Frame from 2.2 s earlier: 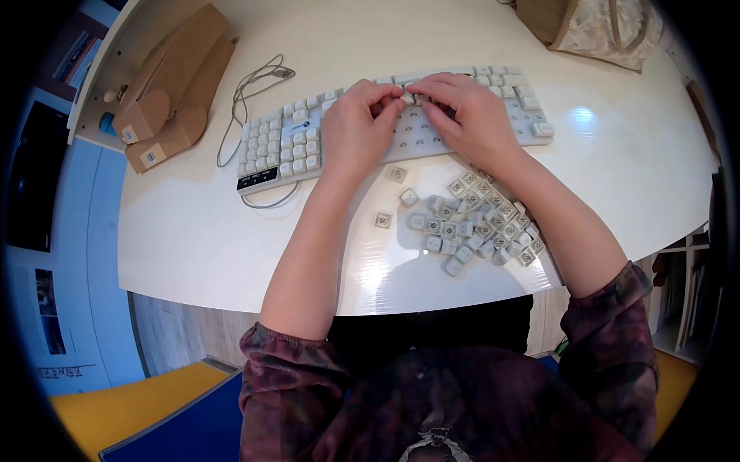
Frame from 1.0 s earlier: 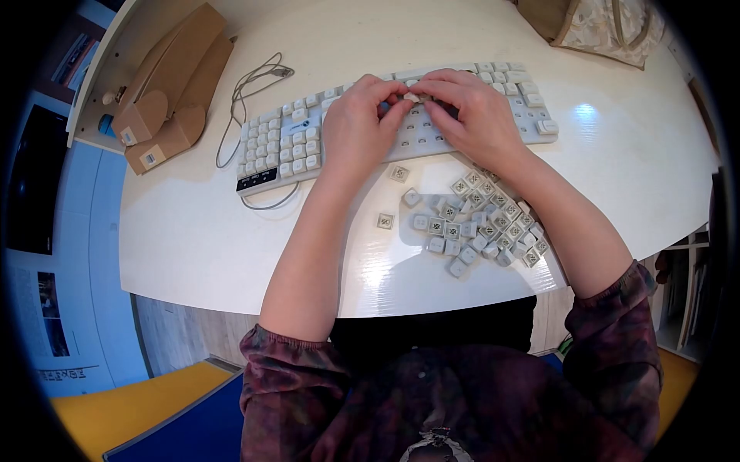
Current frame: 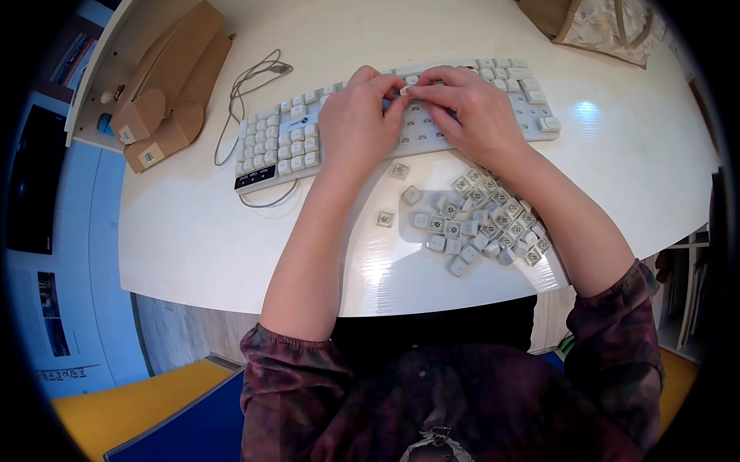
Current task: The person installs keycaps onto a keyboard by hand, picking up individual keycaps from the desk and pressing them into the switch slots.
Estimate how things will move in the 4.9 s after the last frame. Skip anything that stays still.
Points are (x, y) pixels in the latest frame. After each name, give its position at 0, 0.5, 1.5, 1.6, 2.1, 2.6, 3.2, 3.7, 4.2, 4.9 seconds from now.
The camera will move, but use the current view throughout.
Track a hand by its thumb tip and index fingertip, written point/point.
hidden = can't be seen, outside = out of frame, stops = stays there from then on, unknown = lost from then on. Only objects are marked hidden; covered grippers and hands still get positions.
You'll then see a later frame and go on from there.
white keycap: (405, 90) (403, 91) (406, 93) (406, 92) (418, 99) (506, 57) (537, 114) (528, 123) stops
left hand: (404, 99)/(400, 91) (402, 98)/(397, 92) (399, 99)/(396, 87) (403, 102)/(398, 91) (412, 106)/(397, 62) (427, 120)/(422, 95) (429, 127)/(425, 111) stops
right hand: (434, 105)/(420, 96) (431, 107)/(415, 92) (427, 104)/(419, 93) (424, 104)/(416, 95) (424, 109)/(416, 93) (511, 71)/(507, 50) (539, 129)/(536, 110) (531, 137)/(528, 117) stops

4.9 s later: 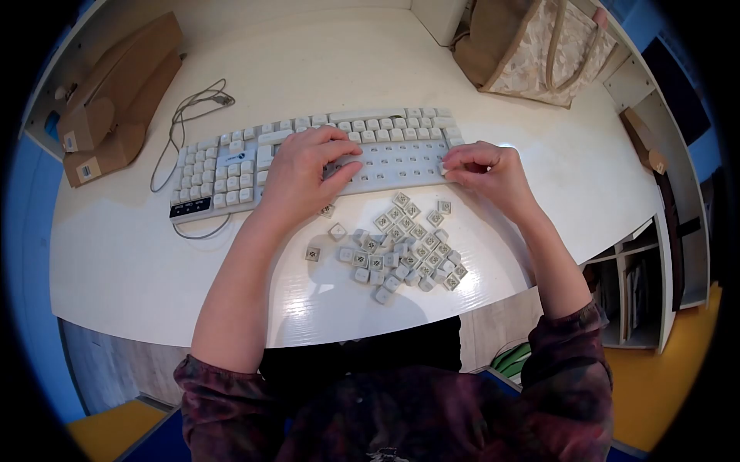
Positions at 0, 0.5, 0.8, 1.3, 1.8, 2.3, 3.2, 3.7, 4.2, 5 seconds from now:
left hand: (351, 167)/(351, 153) (396, 195)/(398, 164) (433, 210)/(443, 164) (431, 202)/(444, 163) (431, 201)/(447, 163) (430, 198)/(446, 163) (431, 202)/(448, 164) (429, 195)/(445, 166) (427, 197)/(443, 159) (428, 200)/(443, 159)

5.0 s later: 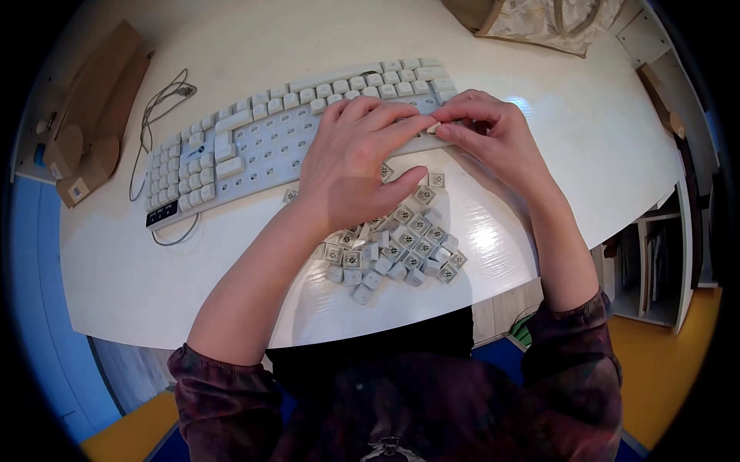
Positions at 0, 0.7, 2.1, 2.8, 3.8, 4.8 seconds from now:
left hand: (412, 171)/(426, 119) (411, 170)/(429, 128) (411, 171)/(430, 127) (409, 169)/(432, 129) (413, 172)/(433, 123) (409, 167)/(434, 133)

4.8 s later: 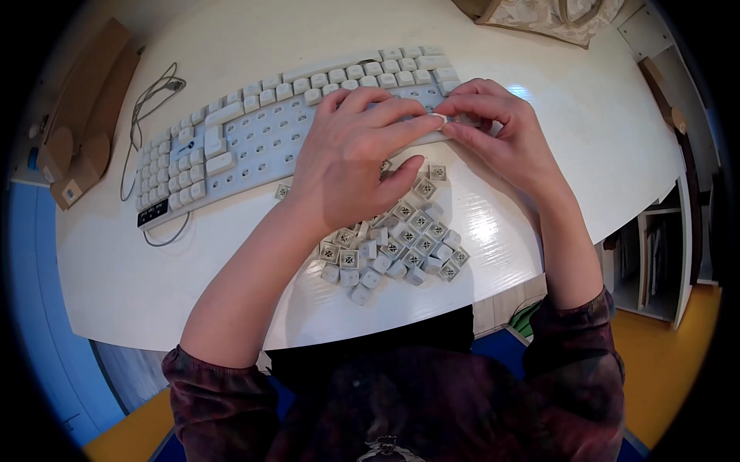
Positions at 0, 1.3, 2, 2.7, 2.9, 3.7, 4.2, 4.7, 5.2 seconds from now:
white keycap: (441, 120) (464, 101) (461, 96) (428, 131) (428, 129) (427, 138) (424, 150) (446, 87) (323, 88)
left hand: (409, 159)/(435, 122) (408, 159)/(425, 105) (410, 160)/(424, 110) (410, 132)/(409, 135) (410, 130)/(411, 133) (417, 140)/(408, 143) (416, 150)/(406, 148) (416, 177)/(414, 145) (285, 74)/(293, 66)
right hand: (446, 129)/(441, 112) (464, 108)/(462, 97) (459, 105)/(460, 91) (427, 146)/(426, 116) (428, 145)/(426, 116) (422, 153)/(422, 126) (435, 155)/(421, 134) (450, 101)/(448, 82) (332, 98)/(329, 76)

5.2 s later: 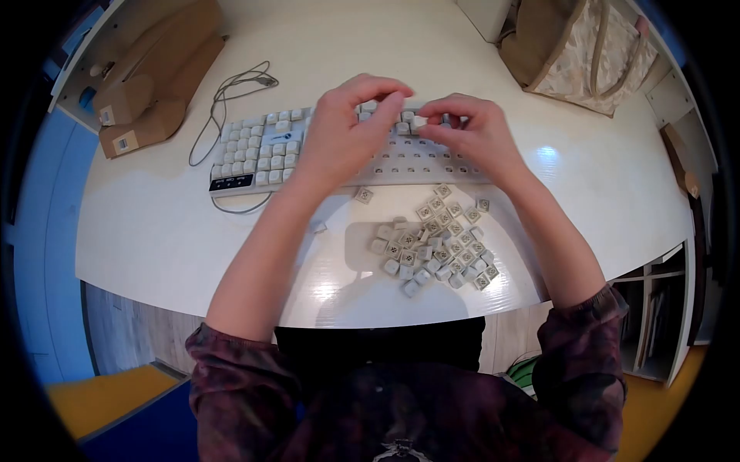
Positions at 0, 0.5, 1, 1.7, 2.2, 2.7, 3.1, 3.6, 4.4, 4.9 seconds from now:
white keycap: (419, 122) (388, 124) (387, 125) (387, 127) (386, 128) (381, 128) (381, 128) (381, 128) hidden hidden
white keycap: (363, 195) (363, 195) (363, 195) (363, 195) (363, 195) (363, 195) (366, 191) (373, 184) (386, 128) (386, 129)
left hand: (400, 105)/(403, 100) (368, 144)/(381, 125) (368, 144)/(379, 124) (369, 145)/(381, 125) (370, 146)/(381, 131) (359, 135)/(362, 126) (351, 196)/(361, 181) (367, 192)/(368, 183) (369, 139)/(377, 117) (370, 142)/(376, 118)
right hand: (423, 132)/(421, 115) (391, 132)/(393, 121) (394, 131)/(394, 122) (393, 131)/(392, 121) (402, 137)/(395, 126) (415, 122)/(400, 114) (406, 128)/(392, 119) (400, 126)/(387, 117) (388, 141)/(387, 117) (389, 140)/(387, 117)

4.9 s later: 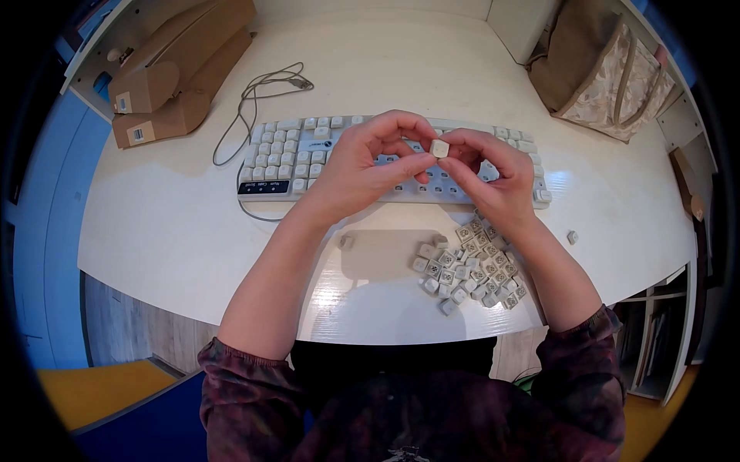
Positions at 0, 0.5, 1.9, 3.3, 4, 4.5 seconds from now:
white keycap: (439, 149) (439, 149) (424, 139) (420, 140) stops
left hand: (428, 161)/(433, 137) (428, 162)/(430, 138) (385, 150)/(399, 123) (394, 162)/(411, 144) (402, 161)/(413, 141) (406, 157)/(413, 139)
right hand: (442, 161)/(444, 137) (442, 162)/(442, 137) (430, 149)/(429, 133) (423, 149)/(425, 140) (426, 149)/(429, 144) (434, 148)/(432, 143)

